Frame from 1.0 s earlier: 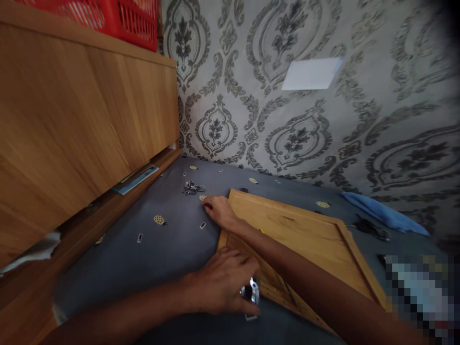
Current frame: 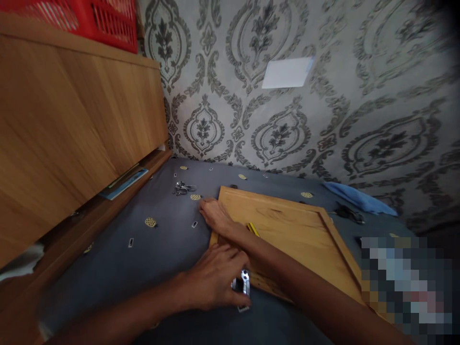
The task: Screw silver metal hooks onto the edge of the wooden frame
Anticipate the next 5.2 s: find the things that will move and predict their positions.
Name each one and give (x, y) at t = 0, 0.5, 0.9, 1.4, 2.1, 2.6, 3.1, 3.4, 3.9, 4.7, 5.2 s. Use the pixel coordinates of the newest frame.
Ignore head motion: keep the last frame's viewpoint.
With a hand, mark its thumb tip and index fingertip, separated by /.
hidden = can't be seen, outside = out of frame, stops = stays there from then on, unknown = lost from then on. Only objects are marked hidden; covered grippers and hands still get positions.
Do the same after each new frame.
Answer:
left hand: (249, 309)/(242, 277) (250, 309)/(242, 275) (248, 301)/(242, 278) (243, 297)/(243, 272) (243, 300)/(250, 267) (243, 301)/(251, 266) (243, 298)/(257, 256) (243, 299)/(255, 256) (244, 300)/(252, 262) stops

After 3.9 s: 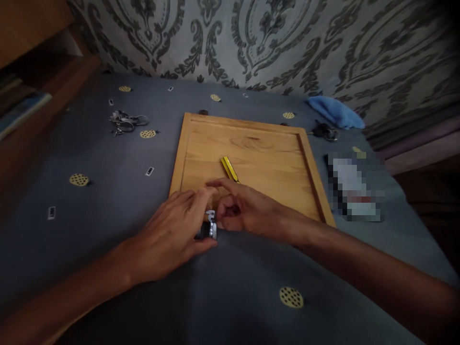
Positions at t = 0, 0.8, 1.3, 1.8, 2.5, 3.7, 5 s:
right hand: (213, 224)/(203, 189) (211, 219)/(203, 192) (217, 216)/(209, 195) (230, 236)/(213, 231) (233, 238)/(217, 233) (217, 220)/(218, 227) (209, 216)/(220, 226)

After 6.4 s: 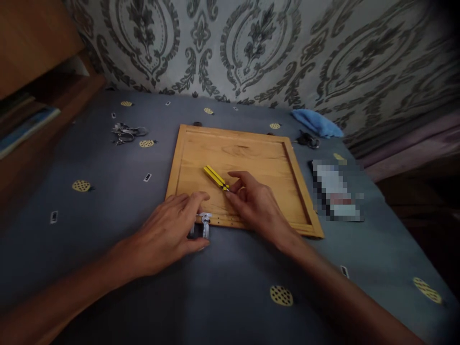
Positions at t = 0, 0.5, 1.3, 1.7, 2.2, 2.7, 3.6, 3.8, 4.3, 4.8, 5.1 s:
yellow and black screwdriver: (224, 185) (278, 203) (257, 206) (248, 209) (238, 196) (228, 201) (239, 203) (241, 207) (242, 210) (242, 210) (247, 209)
right hand: (228, 192)/(225, 176) (247, 202)/(251, 201) (230, 210)/(232, 206) (222, 212)/(223, 211) (233, 200)/(219, 188) (213, 206)/(217, 195) (231, 204)/(221, 193) (227, 207)/(229, 205) (230, 210)/(228, 204) (234, 212)/(226, 197) (230, 206)/(236, 205)

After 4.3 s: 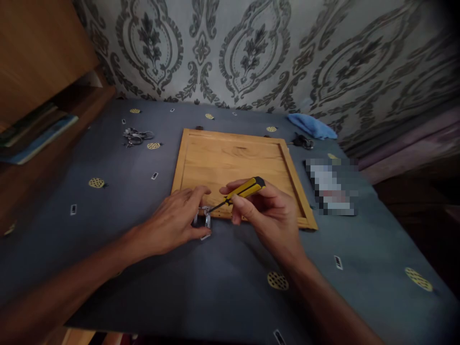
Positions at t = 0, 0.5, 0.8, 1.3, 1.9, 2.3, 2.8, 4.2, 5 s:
yellow and black screwdriver: (238, 194) (238, 194) (242, 194) (237, 195) (238, 195) (239, 200) (242, 195) (220, 186) (242, 193)
left hand: (207, 229)/(211, 199) (206, 230)/(211, 197) (206, 230)/(210, 196) (206, 229)/(211, 196) (207, 228)/(211, 196) (207, 229)/(211, 198) (206, 228)/(210, 200) (207, 227)/(206, 210) (207, 228)/(209, 200)
right hand: (228, 195)/(226, 192) (231, 196)/(225, 186) (229, 193)/(234, 194) (229, 195)/(229, 188) (234, 194)/(226, 186) (227, 199)/(229, 199) (237, 196)/(225, 185) (205, 190)/(226, 197) (227, 191)/(237, 199)

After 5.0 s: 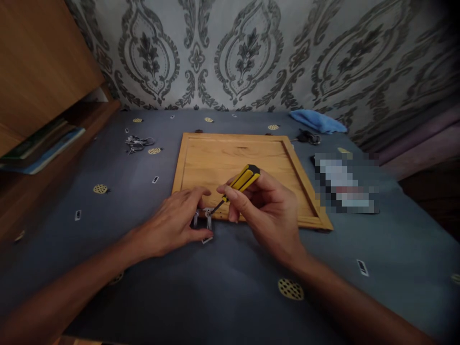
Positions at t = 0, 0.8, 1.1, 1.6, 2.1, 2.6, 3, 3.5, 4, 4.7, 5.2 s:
yellow and black screwdriver: (236, 188) (213, 187) (209, 184) (220, 186) (224, 190) (241, 188) (243, 189) (233, 190) (212, 184) (220, 186) (219, 186)
left hand: (208, 231)/(210, 201) (209, 229)/(207, 210) (209, 230)/(205, 211) (210, 229)/(207, 208) (210, 230)/(210, 207) (209, 230)/(209, 203) (208, 231)/(210, 199) (208, 230)/(208, 205) (210, 229)/(204, 210) (210, 231)/(208, 205) (210, 231)/(206, 207)
right hand: (220, 186)/(233, 195) (202, 191)/(214, 199) (195, 188)/(211, 198) (203, 189)/(219, 193) (207, 195)/(222, 197) (225, 191)/(232, 192) (225, 190)/(235, 193) (216, 193)/(233, 200) (195, 187)/(219, 197) (204, 192)/(225, 197) (203, 193)/(221, 194)

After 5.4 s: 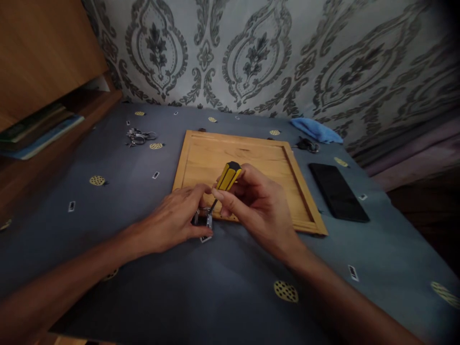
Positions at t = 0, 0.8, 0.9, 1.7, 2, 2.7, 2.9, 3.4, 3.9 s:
yellow and black screwdriver: (224, 185) (222, 191) (227, 191) (229, 190) (254, 189) (246, 191) (237, 192) (220, 187) (228, 175)
right hand: (207, 190)/(227, 191) (210, 195)/(216, 192) (214, 197)/(219, 197) (217, 192)/(226, 193) (240, 188)/(244, 189) (231, 196)/(233, 192) (224, 198)/(223, 200) (208, 193)/(214, 201) (223, 178)/(220, 177)

